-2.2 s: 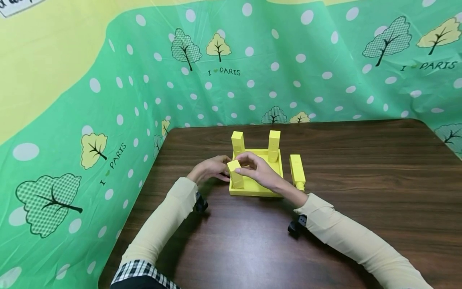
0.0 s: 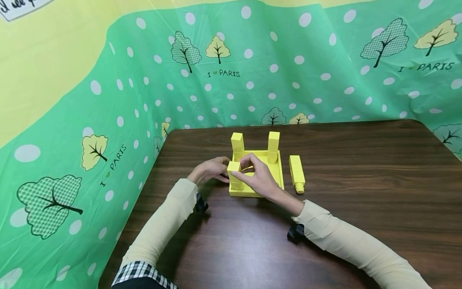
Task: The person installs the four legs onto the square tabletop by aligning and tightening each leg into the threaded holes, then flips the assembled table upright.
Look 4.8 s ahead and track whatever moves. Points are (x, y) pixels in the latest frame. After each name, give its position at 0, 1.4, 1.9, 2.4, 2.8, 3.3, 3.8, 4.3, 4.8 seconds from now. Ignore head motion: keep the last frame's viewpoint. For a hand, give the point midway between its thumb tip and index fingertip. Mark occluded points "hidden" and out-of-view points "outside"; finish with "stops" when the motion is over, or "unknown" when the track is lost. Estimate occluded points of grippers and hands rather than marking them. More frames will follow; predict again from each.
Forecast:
right hand: (243, 169) (276, 145) (293, 141) (303, 143) (312, 146) (313, 151) (306, 159) (303, 162) (309, 161)

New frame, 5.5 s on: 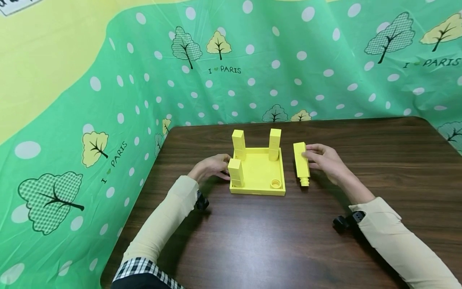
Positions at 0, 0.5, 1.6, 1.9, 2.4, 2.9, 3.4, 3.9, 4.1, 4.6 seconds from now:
yellow threaded table leg: (302, 163) (299, 158) (281, 163) (278, 166) (277, 168) stops
right hand: (312, 149) (310, 145) (294, 154) (291, 157) (289, 162) (289, 166) (289, 163) stops

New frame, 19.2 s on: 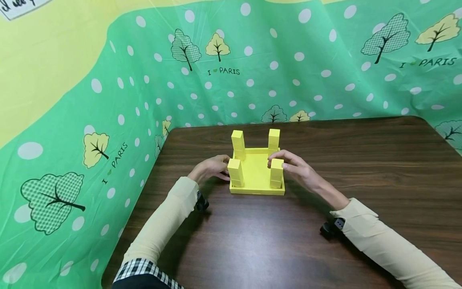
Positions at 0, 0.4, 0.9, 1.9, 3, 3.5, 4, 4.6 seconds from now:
yellow square tabletop with two fitted legs: (257, 171) (257, 171) (257, 171) (257, 171) (262, 157) (265, 141) (266, 144) (266, 146)
yellow threaded table leg: (235, 173) (235, 173) (235, 173) (236, 173) (239, 182) (246, 172) (249, 163) hidden
yellow threaded table leg: (276, 173) (277, 174) (277, 173) (276, 173) (283, 184) (283, 174) (281, 165) hidden
left hand: (239, 167) (239, 167) (239, 167) (241, 167) (244, 154) (244, 143) (247, 142) (246, 147)
right hand: (283, 162) (284, 161) (291, 151) (286, 162) (292, 152) (302, 141) (303, 143) (305, 147)

